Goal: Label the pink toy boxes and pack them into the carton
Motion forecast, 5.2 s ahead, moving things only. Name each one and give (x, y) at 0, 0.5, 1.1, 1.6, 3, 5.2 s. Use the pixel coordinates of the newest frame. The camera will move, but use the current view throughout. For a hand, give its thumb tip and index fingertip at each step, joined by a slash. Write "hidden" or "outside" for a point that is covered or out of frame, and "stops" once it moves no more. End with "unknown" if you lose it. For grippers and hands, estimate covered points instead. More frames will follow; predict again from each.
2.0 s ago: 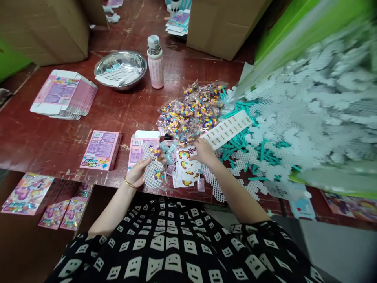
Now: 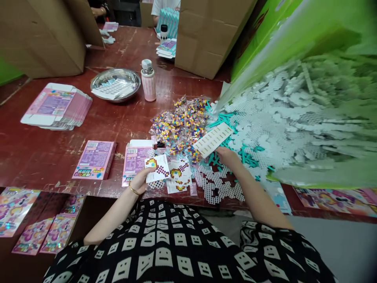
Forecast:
pink toy box: (135, 163) (135, 163) (135, 163) (135, 163) (152, 189) hidden
white pegboard with bead bag: (156, 176) (163, 174) (157, 167) (164, 163) hidden hidden
bead pattern card: (157, 167) (159, 163) (144, 162) (157, 162) hidden hidden
left hand: (157, 170)/(159, 168) (166, 162)/(166, 160) (165, 177)/(163, 165) (119, 158)/(91, 146) (144, 169)/(139, 171) unknown
right hand: (218, 153)/(213, 152) (168, 180)/(161, 178) (159, 166)/(161, 150) (167, 155)/(172, 151) (162, 171)/(164, 167) (188, 165)/(187, 159)

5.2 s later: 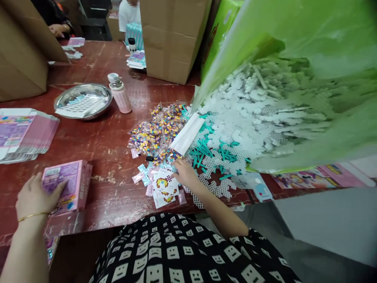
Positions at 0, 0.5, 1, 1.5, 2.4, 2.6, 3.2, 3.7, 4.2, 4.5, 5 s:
bead pattern card: (166, 182) (166, 182) (166, 182) (166, 182) (152, 161) (152, 164) (155, 167) (149, 164) (148, 164) (153, 166) (147, 166)
white plastic pegboard: hidden hidden hidden hidden hidden hidden (204, 148) (157, 167) (150, 166) (153, 165) (145, 164)
teal plastic tool: hidden hidden hidden hidden hidden hidden hidden hidden (208, 142) (214, 133) (151, 160)
right hand: (172, 172)/(170, 166) (255, 183)/(260, 181) (245, 180)/(246, 182) (164, 175)/(164, 171) (153, 155)/(159, 158) (179, 144)/(185, 140) (197, 149)/(194, 141) (157, 169)/(157, 163) (198, 144)/(202, 141) (210, 133)/(211, 133) (147, 187)/(141, 177)

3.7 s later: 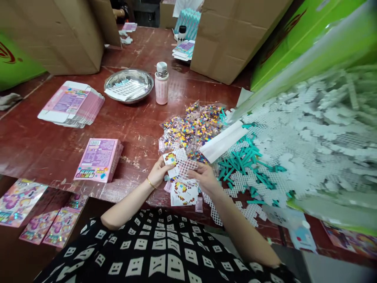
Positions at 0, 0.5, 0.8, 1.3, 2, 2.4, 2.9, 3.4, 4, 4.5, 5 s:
pink toy box: hidden hidden hidden hidden hidden hidden hidden hidden outside outside (238, 265)
bead pattern card: (175, 161) (175, 161) (179, 164) (174, 163) (174, 165) (175, 170) (188, 173) (193, 174) outside outside outside
white plastic pegboard: (186, 167) (178, 164) (182, 164) (175, 161) (173, 163) (172, 167) (187, 168) (192, 170) outside outside outside
teal plastic tool: hidden (248, 157) (259, 148) (184, 160) (180, 171) (175, 171) (189, 174) (194, 175) outside outside outside
left hand: (174, 163)/(171, 155) (181, 161)/(176, 158) (183, 164)/(180, 161) (180, 164)/(177, 162) (178, 181)/(180, 170) (121, 151)/(103, 139) (90, 124)/(84, 118) (123, 135)/(122, 134) (210, 166)/(212, 159) (213, 181)/(215, 173) (274, 273)/(279, 269)
right hand: (188, 170)/(187, 164) (234, 156)/(240, 154) (254, 147)/(255, 147) (172, 184)/(171, 174) (177, 169)/(182, 155) (174, 167)/(174, 164) (188, 172)/(190, 167) (196, 172)/(198, 165) outside outside outside

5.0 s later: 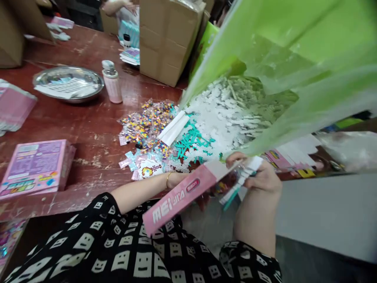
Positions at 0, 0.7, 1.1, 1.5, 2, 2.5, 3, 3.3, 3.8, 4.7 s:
pink toy box: (188, 197) (147, 184) (142, 186) (138, 183) (131, 163) (132, 167) (131, 189) (128, 195) (129, 189) hidden
bead pattern card: (242, 177) (153, 152) (147, 153) (140, 151) hidden hidden hidden hidden hidden hidden
white plastic pegboard: (243, 178) (156, 149) (152, 153) (146, 148) hidden hidden hidden hidden hidden hidden
teal plastic tool: (234, 191) (160, 159) (168, 150) (161, 143) (157, 143) (126, 154) hidden hidden hidden hidden
left hand: (200, 181)/(210, 189) (150, 189)/(136, 175) (144, 185)/(131, 177) (139, 182)/(129, 172) (126, 159)/(120, 160) (139, 173)/(127, 166) (129, 165)/(124, 172) (128, 168)/(124, 168) (127, 173)/(121, 166) unknown
right hand: (255, 186)/(241, 176) (159, 154)/(161, 150) (170, 145)/(169, 141) (162, 140)/(151, 133) (168, 146)/(160, 131) (133, 163)/(108, 159) (145, 169)/(143, 167) (141, 167)/(142, 162) (140, 171)/(135, 165) unknown

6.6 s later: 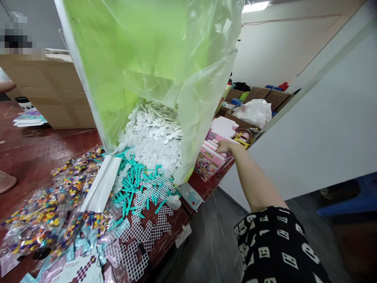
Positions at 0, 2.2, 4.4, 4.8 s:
bunch of open pink boxes: (212, 156) outside hidden outside
open pink toy box: hidden hidden (221, 141) (206, 155)
open pink toy box: hidden hidden (221, 143) (207, 159)
right hand: (216, 152)/(217, 151) outside (216, 142)/(220, 142) unknown

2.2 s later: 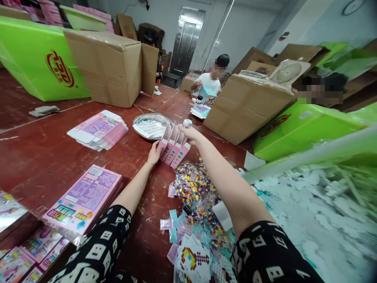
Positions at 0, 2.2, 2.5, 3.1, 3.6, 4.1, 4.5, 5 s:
bunch of open pink boxes: (174, 146) hidden (177, 139) stops
open pink toy box: hidden outside outside outside (163, 201) (166, 155) stops
open pink toy box: hidden outside outside outside (132, 187) (130, 232) (142, 209) (148, 230)
right hand: (175, 125)/(180, 125) outside unknown

